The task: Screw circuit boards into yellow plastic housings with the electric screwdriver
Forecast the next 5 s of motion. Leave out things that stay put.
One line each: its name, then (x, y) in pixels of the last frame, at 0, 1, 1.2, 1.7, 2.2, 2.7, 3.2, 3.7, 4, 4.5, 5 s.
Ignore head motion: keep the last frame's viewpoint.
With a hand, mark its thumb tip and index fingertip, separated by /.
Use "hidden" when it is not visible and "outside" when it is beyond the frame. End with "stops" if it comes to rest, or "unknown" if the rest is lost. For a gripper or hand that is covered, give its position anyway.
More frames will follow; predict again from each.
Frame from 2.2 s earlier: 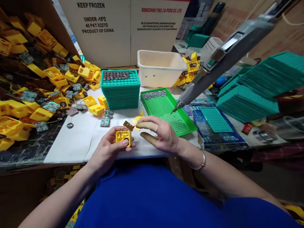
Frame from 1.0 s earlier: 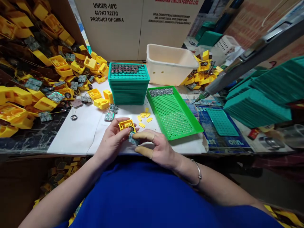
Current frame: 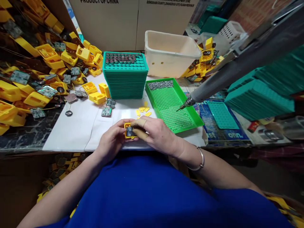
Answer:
grey electric screwdriver: (242, 63) (275, 29) (246, 39) (229, 52) (272, 40) (251, 51) (224, 49) (285, 11) stops
yellow plastic housing: (130, 131) (147, 130) (150, 128) (150, 128) (151, 127) (150, 127) (150, 127) (128, 121) (132, 126) (129, 126) (123, 126)
small circuit board: (130, 132) (147, 130) (150, 128) (150, 128) (151, 127) (150, 127) (150, 127) hidden hidden hidden hidden
left hand: (128, 129)/(135, 123) (148, 128)/(150, 122) (152, 127)/(153, 121) (151, 126)/(153, 120) (151, 127)/(152, 121) (151, 126)/(152, 121) (151, 128)/(153, 121) (134, 119)/(132, 119) (135, 125)/(135, 118) (129, 124)/(130, 119) (124, 131)/(124, 117)
right hand: (133, 130)/(129, 128) (228, 62)/(216, 64) (204, 65)/(192, 71) (194, 68)/(186, 77) (215, 65)/(194, 74) (184, 90)/(166, 99) (166, 91)/(160, 97) unknown

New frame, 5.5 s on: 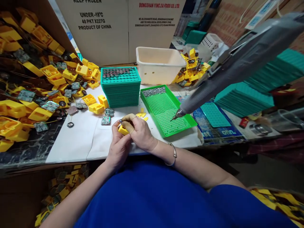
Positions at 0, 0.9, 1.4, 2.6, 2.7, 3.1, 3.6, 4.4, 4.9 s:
yellow plastic housing: (123, 129) (126, 132) (127, 132) (124, 136) (124, 136) (131, 135) (129, 134) (129, 135) (135, 135)
silver button batteries: (121, 122) (128, 127) (129, 133) (129, 133) (128, 132) (135, 131) (133, 130) (133, 132) hidden
small yellow battery cover: hidden hidden hidden hidden (138, 121) (140, 131) (140, 128) (136, 132) (136, 135)
left hand: (134, 134)/(123, 120) (126, 129)/(125, 124) (130, 137)/(128, 126) (127, 132)/(127, 128) (127, 132)/(127, 128) (133, 133)/(134, 128) (131, 131)/(131, 127) (132, 131)/(134, 129) (139, 137)/(141, 131)
right hand: (122, 122)/(121, 123) (131, 127)/(128, 128) (129, 133)/(131, 134) (137, 123)/(131, 123) (137, 122)/(131, 121) (140, 131)/(140, 131) (140, 130)/(141, 127) (141, 132)/(137, 133) (137, 137)/(136, 129)

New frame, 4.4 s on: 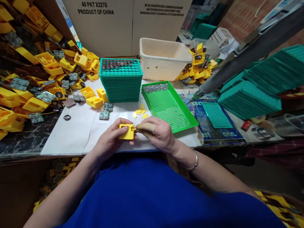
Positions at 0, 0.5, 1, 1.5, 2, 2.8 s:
grey electric screwdriver: (242, 56) (242, 56) (242, 56) (242, 56) (257, 39) (212, 59)
yellow plastic housing: (126, 132) (133, 132) (134, 136) (135, 135) (137, 133) (140, 131)
left hand: (129, 128)/(132, 126) (136, 134)/(139, 128) (137, 139)/(142, 132) (140, 130)/(139, 130) (146, 128)/(142, 129) (149, 127)/(144, 128)
right hand: (140, 130)/(135, 130) (135, 134)/(134, 126) (133, 133)/(136, 128) (152, 125)/(146, 119) (230, 64)/(232, 53) (181, 71)/(171, 75)

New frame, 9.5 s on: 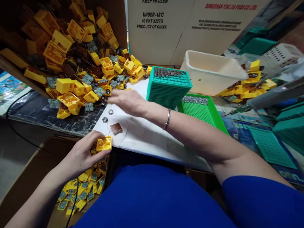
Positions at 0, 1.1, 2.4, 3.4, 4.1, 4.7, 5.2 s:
yellow plastic housing: (104, 144) (146, 141) (156, 133) (165, 139) (158, 125) (163, 134) (166, 136)
small circuit board: (116, 129) (146, 124) (156, 124) (164, 127) (160, 139) (158, 136) (161, 136)
left hand: (108, 149)/(106, 142) (146, 148)/(146, 132) (164, 141)/(157, 128) (171, 143)/(167, 132) (164, 125)/(159, 121) (164, 133)/(166, 127) (164, 134)/(170, 129)
right hand: (116, 100)/(109, 104) (158, 129)/(158, 127) (164, 137)/(160, 134) (178, 133)/(174, 127) (169, 148)/(162, 135) (166, 136)/(164, 132) (167, 132)/(162, 129)

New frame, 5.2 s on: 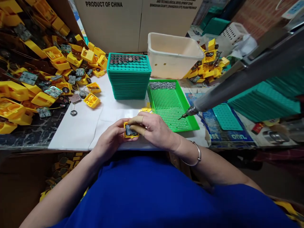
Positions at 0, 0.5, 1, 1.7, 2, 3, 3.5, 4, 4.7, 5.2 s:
grey electric screwdriver: (247, 77) (247, 77) (247, 77) (249, 36) (239, 49) (262, 46) (236, 57) (207, 52) (264, 28) (293, 7)
yellow plastic housing: (131, 130) (132, 126) (133, 128) (150, 128) (150, 128) (151, 127) (150, 129) (150, 128) (132, 121) (133, 126)
small circuit board: (131, 130) (131, 127) (133, 128) (150, 128) (150, 128) (151, 127) (150, 129) (150, 128) (131, 122) hidden
left hand: (128, 129)/(135, 122) (131, 130)/(136, 119) (133, 126)/(136, 119) (151, 127)/(153, 122) (150, 127)/(152, 122) (153, 127)/(153, 121) (152, 127)/(153, 122) (153, 126)/(153, 121) (137, 118)/(135, 117) (136, 125)/(137, 119)
right hand: (130, 126)/(126, 124) (133, 128)/(133, 128) (176, 113)/(184, 98) (200, 72)/(196, 74) (203, 69)/(194, 79) (215, 68)/(203, 74) (170, 100)/(162, 105) (160, 99)/(157, 98) (220, 73)/(249, 51) (135, 56)/(128, 57)

